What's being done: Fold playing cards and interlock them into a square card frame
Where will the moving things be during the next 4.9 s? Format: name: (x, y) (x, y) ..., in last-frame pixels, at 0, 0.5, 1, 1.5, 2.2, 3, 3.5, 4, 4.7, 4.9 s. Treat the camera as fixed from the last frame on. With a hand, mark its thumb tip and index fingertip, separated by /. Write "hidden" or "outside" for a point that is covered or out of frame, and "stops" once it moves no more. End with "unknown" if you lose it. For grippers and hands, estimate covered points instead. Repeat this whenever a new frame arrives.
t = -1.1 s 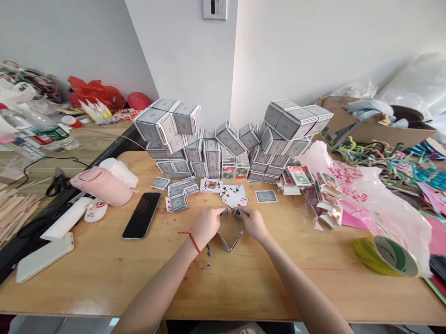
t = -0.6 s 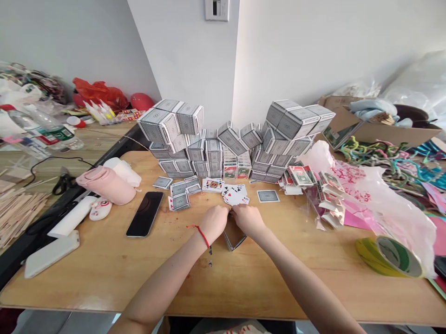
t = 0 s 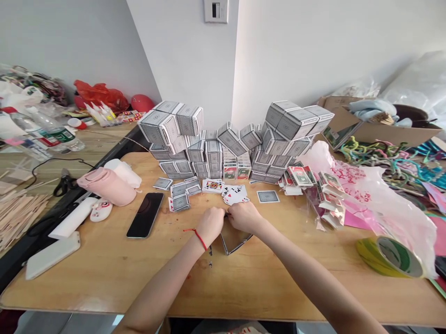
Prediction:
left hand: (221, 215)/(224, 219) (216, 216)/(218, 210) (220, 213)/(227, 211) (221, 216)/(224, 207) (217, 213)/(220, 205) (220, 209)/(226, 207) (214, 204)/(219, 207) (226, 196)/(227, 197) (228, 199)/(226, 203) (230, 198)/(229, 196)
right hand: (231, 215)/(233, 218) (229, 217)/(228, 220) (227, 212)/(225, 212) (230, 213)/(227, 213) (227, 216)/(226, 216) (243, 202)/(245, 191) (241, 205)/(245, 198) (244, 196)/(248, 200) (243, 199)/(242, 198) (244, 198)/(245, 203)

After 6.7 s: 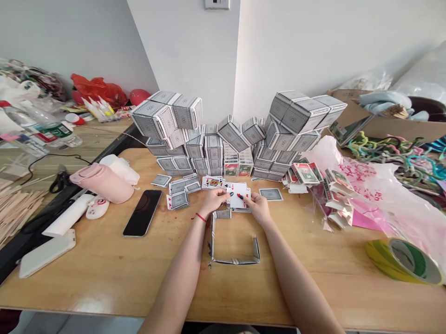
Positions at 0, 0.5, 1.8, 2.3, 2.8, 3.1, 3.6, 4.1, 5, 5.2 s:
left hand: (231, 196)/(226, 201) (232, 196)/(227, 202) (236, 196)/(235, 199) (235, 195)/(231, 199) (233, 188)/(231, 197) (236, 190)/(233, 197) (234, 190)/(230, 200) (237, 194)/(233, 201) (233, 194)/(232, 196) (237, 197)/(235, 200)

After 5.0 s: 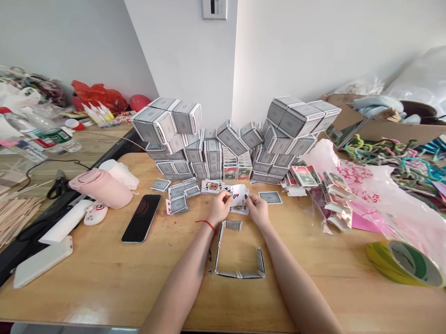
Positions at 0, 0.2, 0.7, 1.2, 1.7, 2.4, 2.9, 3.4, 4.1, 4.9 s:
pair of playing cards with ace of hearts: (238, 196) (240, 195) (240, 195) (239, 196) (237, 194) (236, 195) (228, 194) (227, 196) (236, 197) (235, 198)
left hand: (233, 198)/(232, 200) (237, 201)/(235, 203) (236, 202)/(234, 204) (236, 202)/(235, 205) (233, 198)/(231, 202) (232, 197)/(229, 200) (234, 194)/(234, 191) (231, 191)/(231, 190) (231, 193)/(233, 188) (229, 192)/(233, 192)
right hand: (246, 197)/(242, 200) (247, 197)/(244, 200) (247, 196)/(244, 194) (248, 194)/(244, 191) (244, 196)/(240, 194) (243, 196)/(244, 195) (235, 199)/(237, 201) (232, 199)/(234, 203) (242, 193)/(242, 192) (240, 194)/(242, 193)

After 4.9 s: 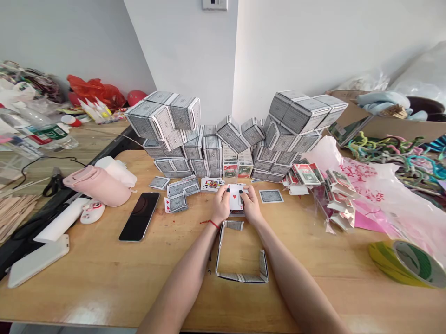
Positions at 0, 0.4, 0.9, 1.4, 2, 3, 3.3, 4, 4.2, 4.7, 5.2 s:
left hand: (229, 190)/(233, 190) (228, 192)/(233, 190) (229, 196)/(235, 199) (232, 191)/(234, 192) (235, 194)/(234, 195) (232, 193)/(231, 195) (227, 189)/(228, 188) (230, 191)/(234, 189) (229, 191)/(232, 190) (227, 192)/(232, 191) (226, 191)/(230, 196)

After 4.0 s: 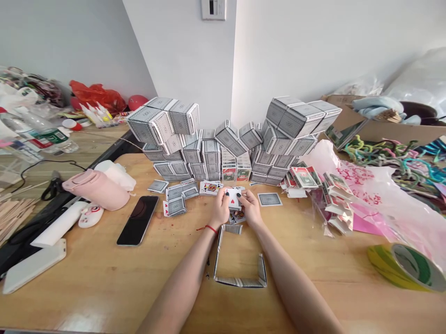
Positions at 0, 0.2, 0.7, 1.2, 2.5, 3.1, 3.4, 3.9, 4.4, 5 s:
right hand: (238, 196)/(239, 196) (238, 196)/(238, 195) (238, 197)/(238, 196) (238, 195)/(234, 197) (237, 198)/(234, 199) (234, 198)/(232, 200) (236, 197)/(235, 198) (232, 199)/(229, 198) (242, 196)/(238, 195) (241, 198)/(237, 196)

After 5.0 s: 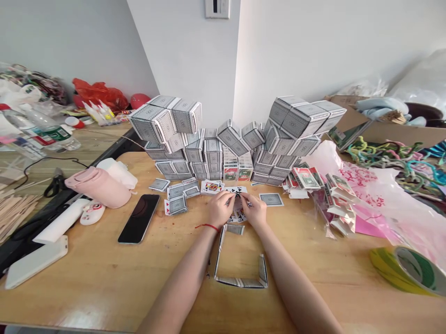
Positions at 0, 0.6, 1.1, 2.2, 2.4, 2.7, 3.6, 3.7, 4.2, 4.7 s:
pair of playing cards with ace of hearts: (238, 202) (240, 199) (237, 201) (238, 203) (237, 203) (239, 201) (240, 197) (240, 197) (237, 193) (235, 197)
left hand: (234, 198)/(237, 196) (233, 196)/(236, 193) (233, 199)/(238, 196) (235, 198)/(237, 198) (235, 197)/(234, 198) (233, 197)/(236, 199) (235, 198)/(235, 197) (235, 197)/(235, 195) (231, 196)/(232, 187) (228, 194)/(232, 189)
right hand: (243, 198)/(239, 195) (249, 195)/(244, 194) (244, 198)/(238, 196) (245, 197)/(239, 197) (246, 198)/(241, 198) (247, 197)/(244, 197) (247, 194)/(247, 195) (246, 194)/(247, 191) (243, 196)/(243, 188) (240, 196)/(235, 196)

